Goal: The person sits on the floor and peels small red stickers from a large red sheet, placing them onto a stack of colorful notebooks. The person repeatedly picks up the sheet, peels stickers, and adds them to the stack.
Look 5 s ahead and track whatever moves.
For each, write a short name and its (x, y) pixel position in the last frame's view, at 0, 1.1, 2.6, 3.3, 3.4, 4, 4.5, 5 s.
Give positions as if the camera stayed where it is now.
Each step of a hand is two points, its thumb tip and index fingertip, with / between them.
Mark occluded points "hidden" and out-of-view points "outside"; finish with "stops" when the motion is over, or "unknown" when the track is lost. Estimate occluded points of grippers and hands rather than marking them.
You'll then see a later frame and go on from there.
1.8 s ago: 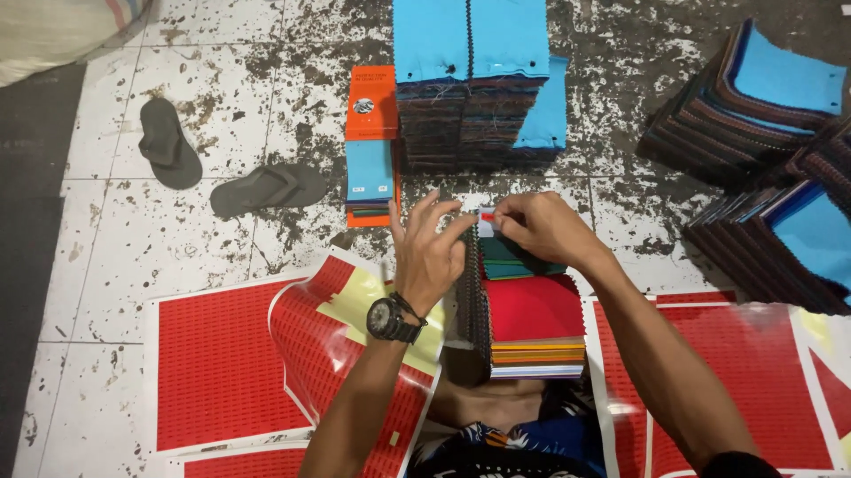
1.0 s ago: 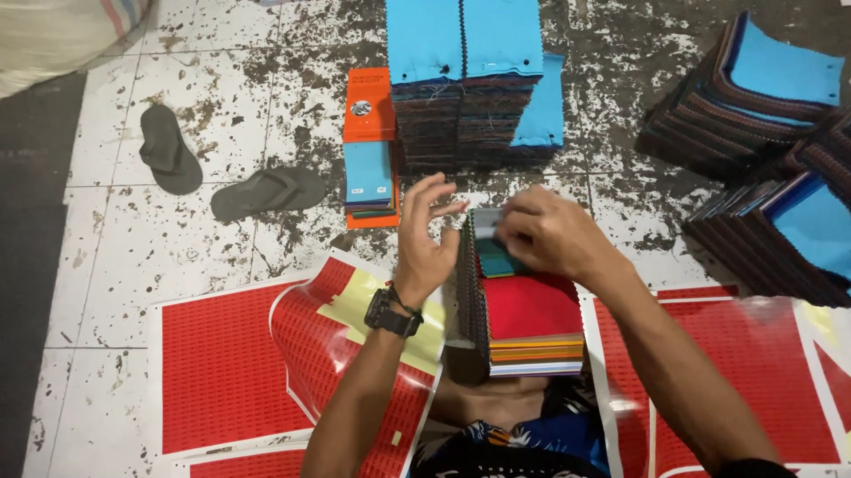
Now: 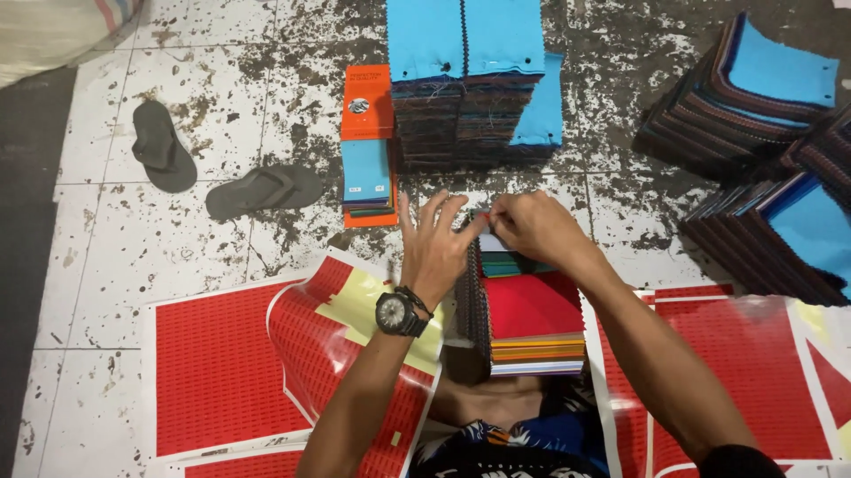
small red sticker: hidden hidden hidden (458, 243) (469, 236) (489, 215) (491, 218) hidden
left hand: (457, 228)/(478, 224) (461, 221)/(474, 195) (461, 225)/(480, 225) (476, 194)/(483, 166) (485, 186)/(499, 162) (451, 205)/(461, 199) (469, 233)/(480, 223) (454, 228)/(471, 209)
right hand: (497, 226)/(496, 223) (496, 230)/(493, 228) (508, 223)/(508, 209) (491, 240)/(480, 223) (492, 241)/(483, 231) (503, 220)/(501, 222) (497, 234)/(499, 228) (526, 216)/(527, 221)

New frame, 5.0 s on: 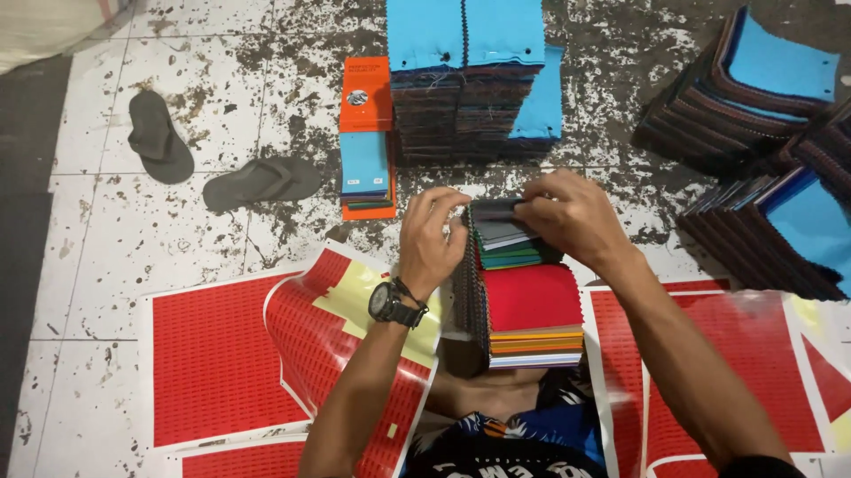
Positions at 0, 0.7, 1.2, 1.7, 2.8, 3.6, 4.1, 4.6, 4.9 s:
partly peeled red sticker sheet: (351, 345) (351, 345) (351, 345) (351, 345) (351, 345) (339, 368) (356, 367) stops
left hand: (451, 220)/(468, 201) (454, 226)/(473, 216) (456, 227)/(475, 217) (458, 225)/(487, 214) (504, 253)/(495, 215) (316, 356)/(301, 336) (348, 359)/(324, 334) (345, 368)/(319, 337) (342, 373)/(315, 345)
right hand: (523, 209)/(524, 213) (528, 235)/(499, 195) (511, 244)/(497, 197) (529, 261)/(514, 250) (534, 257)/(517, 252) (363, 333)/(348, 323) (339, 343)/(344, 327) (341, 353)/(343, 330) (340, 356)/(340, 337)

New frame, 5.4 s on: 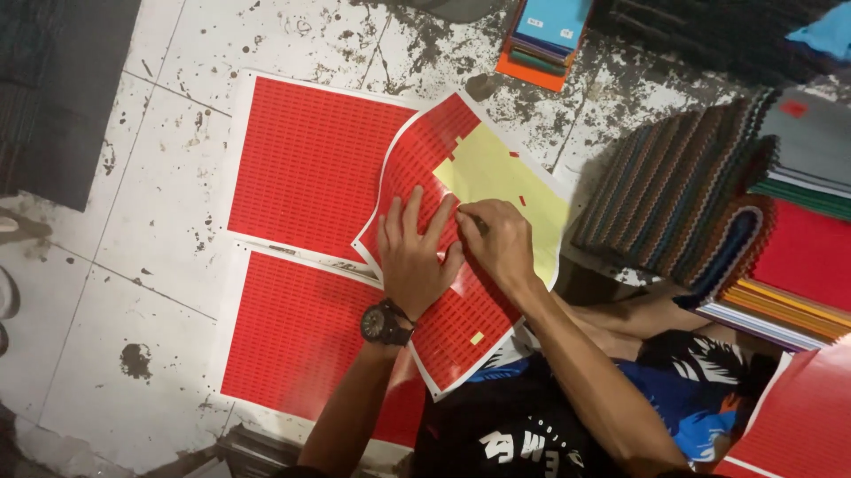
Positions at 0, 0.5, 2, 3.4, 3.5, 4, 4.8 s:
left hand: (459, 245)/(452, 198) (446, 211)/(441, 206) (429, 208)/(364, 175) (423, 206)/(358, 169) (435, 215)/(372, 166) (377, 181)/(334, 166) (430, 200)/(375, 154)
right hand: (457, 218)/(459, 210) (452, 209)/(459, 194) (447, 205)/(455, 181) (437, 198)/(447, 183) (435, 199)/(442, 188) (437, 192)/(434, 193) (434, 187)/(435, 185)

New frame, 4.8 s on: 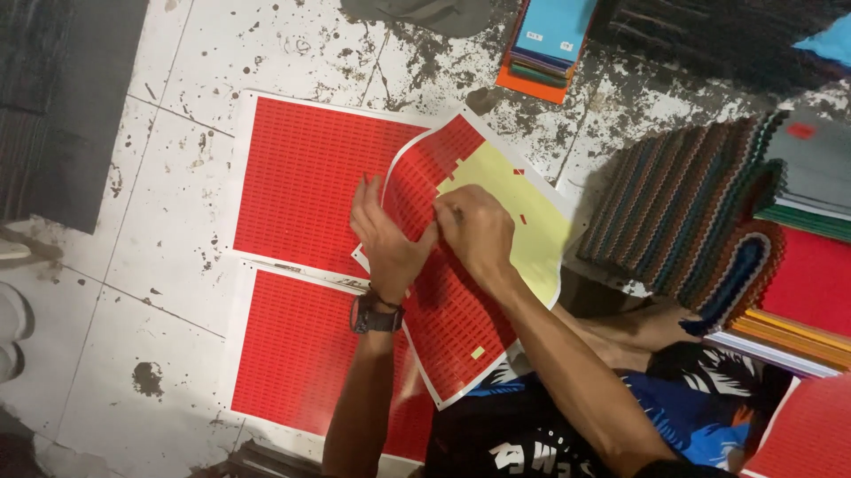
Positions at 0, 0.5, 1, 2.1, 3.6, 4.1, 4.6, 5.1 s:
multicolored fabric swatch book: (807, 247) (807, 247) (807, 247) (807, 247) (810, 259) (825, 256) (829, 258) (808, 257)
partly peeled red sticker sheet: (464, 254) (464, 255) (462, 257) (476, 234) stops
small red sticker: hidden (359, 173) hidden (706, 120) (794, 93) (802, 99) (803, 142) (799, 130)
small red sticker: hidden (371, 168) hidden (713, 82) (798, 61) (811, 57) (841, 76) (771, 85)
small red sticker: hidden (397, 170) hidden (684, 83) (772, 54) (779, 49) (805, 61) (799, 63)
left hand: (433, 221)/(378, 178) (344, 205)/(359, 171) (432, 222)/(376, 182) (641, 109)/(704, 102) (789, 94)/(780, 88) (792, 95)/(789, 99) (823, 111)/(807, 133) (738, 142)/(766, 126)
right hand: (438, 207)/(439, 205) (396, 259)/(404, 243) (430, 206)/(437, 197) (743, 179)/(781, 145) outside outside (824, 163)/(809, 160) (816, 145)/(796, 148)

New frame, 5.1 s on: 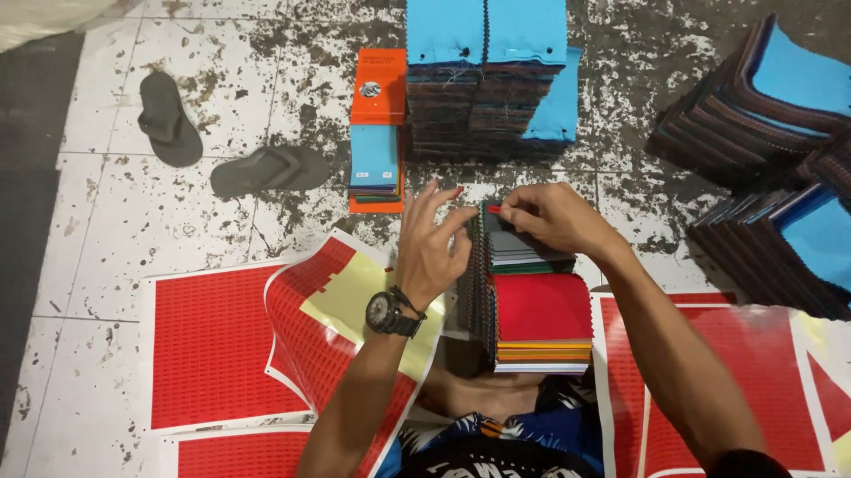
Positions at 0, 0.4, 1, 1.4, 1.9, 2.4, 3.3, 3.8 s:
small red sticker: (457, 191) (466, 196) (478, 202) (492, 214) (496, 212) (502, 209) (496, 210) hidden
small red sticker: (456, 179) (459, 178) (463, 177) hidden hidden hidden (469, 199) (490, 214)
left hand: (458, 228)/(472, 212) (466, 230)/(485, 215) (456, 224)/(471, 185) (469, 233)/(484, 191) (455, 231)/(476, 205) (460, 224)/(486, 216) (447, 226)/(460, 196) (472, 223)/(486, 195)
right hand: (504, 216)/(502, 218) (511, 222)/(508, 214) (511, 254)/(514, 252) (508, 224)/(502, 226) (511, 217)/(507, 218) (505, 221)/(506, 208) (510, 205)/(524, 217) (503, 217)/(496, 219)

